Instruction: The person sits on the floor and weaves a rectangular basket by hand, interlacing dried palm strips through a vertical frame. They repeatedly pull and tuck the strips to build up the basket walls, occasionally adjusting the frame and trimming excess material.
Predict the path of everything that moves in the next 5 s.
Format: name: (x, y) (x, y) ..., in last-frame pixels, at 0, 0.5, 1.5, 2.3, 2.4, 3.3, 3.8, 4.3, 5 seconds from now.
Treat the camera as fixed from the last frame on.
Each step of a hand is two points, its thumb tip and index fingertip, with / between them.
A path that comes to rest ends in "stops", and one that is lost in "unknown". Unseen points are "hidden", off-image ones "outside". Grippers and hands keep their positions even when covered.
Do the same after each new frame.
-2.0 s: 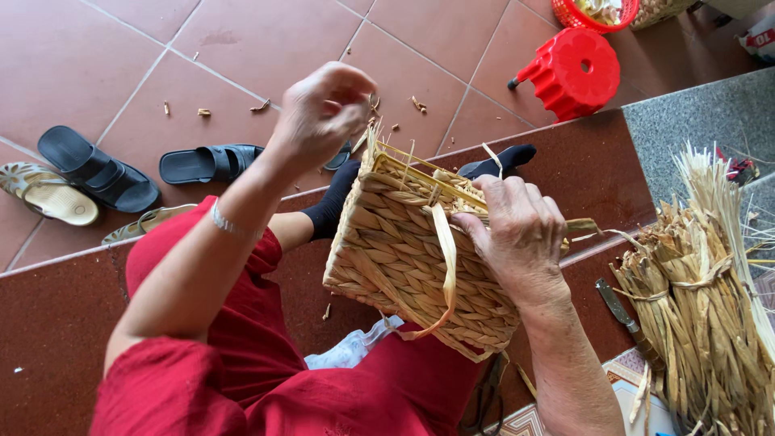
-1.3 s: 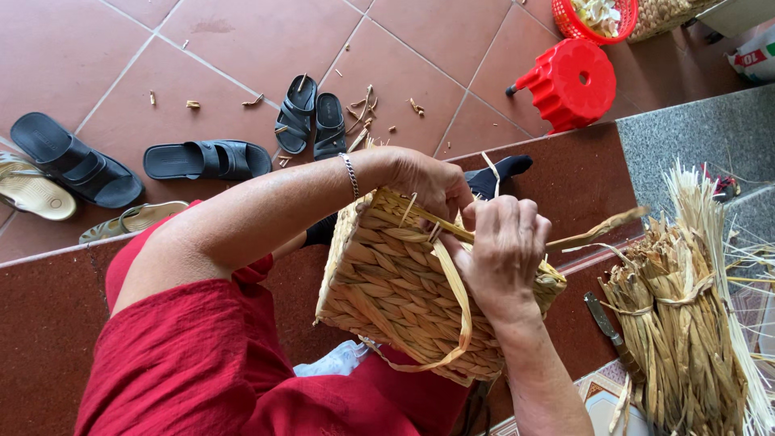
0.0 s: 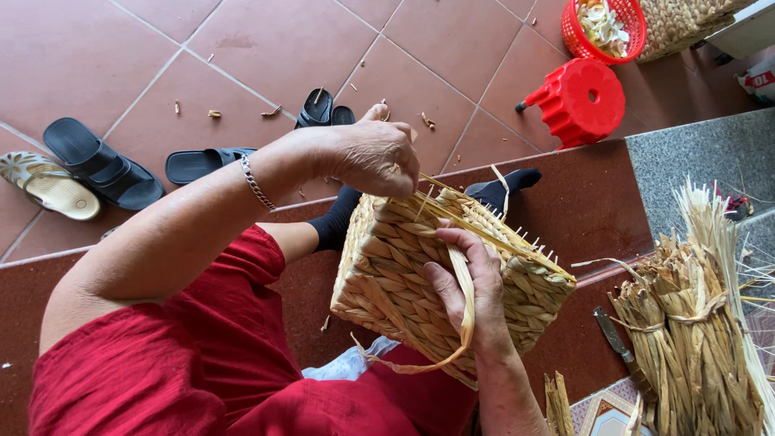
woven rectangular basket: (442, 281) (441, 283) (480, 300) (440, 278) (446, 278) (434, 282) (439, 282) (450, 276) (440, 281)
left hand: (404, 194)/(401, 196) (400, 217)/(422, 188) (461, 247)/(472, 238) (393, 338)/(406, 321) (382, 334)/(391, 320) (395, 224)/(397, 199) (411, 230)/(416, 207) (363, 230)/(383, 204) (399, 232)/(413, 212)
right hand: (427, 267)/(440, 236) (428, 264)/(444, 234) (476, 246)/(473, 231) (487, 283)/(495, 273) (490, 292)/(496, 282) (480, 201)/(480, 191) (451, 204)/(440, 183) (529, 212)/(524, 217) (454, 217)/(442, 222)

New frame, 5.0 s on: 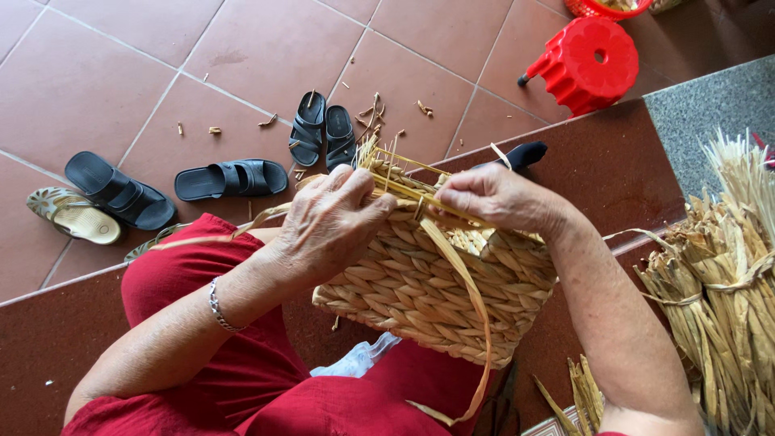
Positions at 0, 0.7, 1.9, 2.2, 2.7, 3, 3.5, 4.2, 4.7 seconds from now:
left hand: (379, 223)/(390, 200) (372, 210)/(378, 185) (374, 185)/(386, 189) (374, 198)/(382, 172) (395, 238)/(406, 221) (370, 197)/(360, 147) (351, 174)/(339, 158) (291, 249)/(290, 212) (330, 179)/(334, 164)
right hand: (440, 201)/(430, 208) (469, 218)/(466, 206) (446, 223)/(446, 204) (411, 205)/(411, 187) (416, 191)/(418, 179) (405, 203)/(404, 192) (416, 182)/(430, 184) (402, 209)/(391, 188) (399, 221)/(395, 213)

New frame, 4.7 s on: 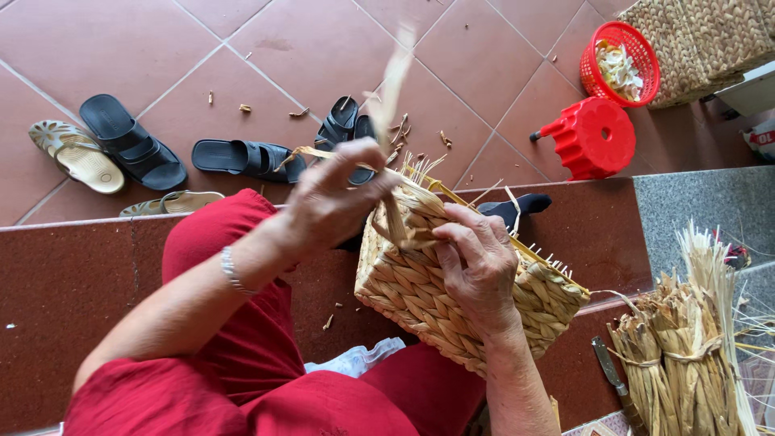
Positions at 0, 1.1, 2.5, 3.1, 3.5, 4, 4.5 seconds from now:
left hand: (392, 185)/(405, 173) (430, 194)/(439, 197) (409, 168)/(411, 175) (385, 163)/(392, 176) (396, 149)/(400, 159) (386, 147)/(388, 163) (387, 204)/(372, 201)
right hand: (439, 237)/(441, 229) (423, 251)/(439, 239) (456, 196)/(454, 195) (465, 207)/(455, 207) (448, 217)/(450, 196) (450, 200)/(453, 181) (440, 185)/(441, 176)

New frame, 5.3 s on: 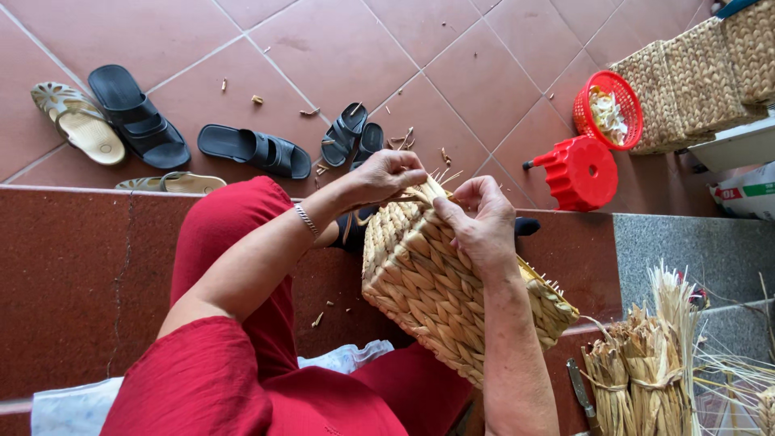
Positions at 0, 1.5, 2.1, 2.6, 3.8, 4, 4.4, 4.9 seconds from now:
woven rectangular basket: (458, 288) (387, 242) (387, 235) (385, 232) (389, 231) (386, 232) (393, 233) (379, 231)
left hand: (430, 175)/(427, 180) (307, 199)/(292, 158) (425, 276)/(433, 272) (492, 255)/(493, 256) (437, 258)/(447, 250) (437, 290)/(443, 275) (441, 245)/(457, 236) (465, 250)/(463, 249)
right hand: (442, 200)/(458, 197) (497, 276)/(499, 263) (498, 269)/(502, 268) (501, 268)/(504, 267) (492, 259)/(501, 258) (490, 262)/(490, 257) (485, 272)/(490, 260) (496, 267)/(498, 268)

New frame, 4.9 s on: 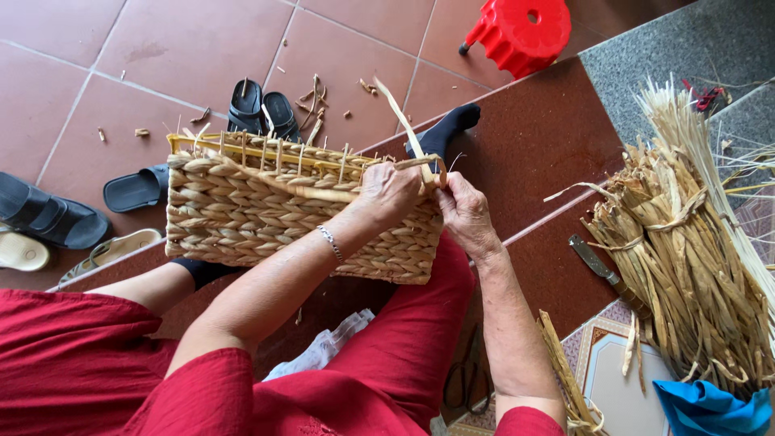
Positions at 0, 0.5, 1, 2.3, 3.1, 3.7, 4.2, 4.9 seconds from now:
left hand: (408, 181)/(407, 181) (405, 187)/(412, 197) (365, 195)/(367, 179) (387, 224)/(403, 206) (376, 205)/(384, 178) (361, 200)/(352, 187) (346, 189)/(354, 171) (380, 200)/(386, 199)
right hand: (436, 187)/(438, 186) (428, 183)/(427, 178) (419, 199)/(420, 191) (414, 185)/(411, 177) (406, 190)/(403, 186) (400, 176)/(409, 168) (395, 188)/(391, 179) (395, 181)/(392, 175)

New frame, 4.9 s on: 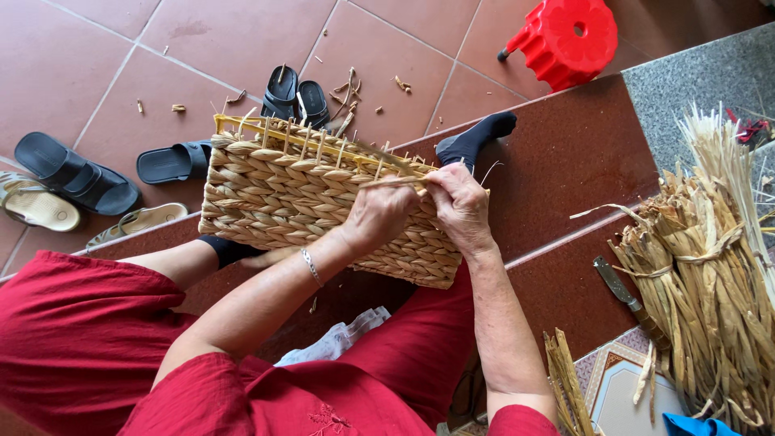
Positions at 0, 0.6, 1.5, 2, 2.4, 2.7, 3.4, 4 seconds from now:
woven rectangular basket: (333, 203) (333, 203) (324, 200) (328, 197) (328, 192) (342, 195) (337, 194) (350, 207)
small bundle of dried palm strips: (568, 390) (568, 390) (568, 390) outside (600, 382) (591, 368) (542, 354) (553, 331)
single dried palm strip: hidden hidden hidden hidden hidden hidden (454, 248) (375, 276)
left hand: (408, 200)/(415, 200) (366, 184)/(361, 182) (291, 151)/(277, 158) (292, 149)/(284, 156) (293, 152)/(278, 152) (327, 165)/(322, 143) (404, 200)/(415, 201) (338, 211)/(347, 195)
right hand: (428, 183)/(425, 176) (419, 175)/(420, 177) (557, 311)/(556, 309) (532, 391)/(550, 378) (538, 285)/(548, 290) (543, 280)/(550, 279) (524, 327)/(521, 318) (471, 259)/(473, 242)

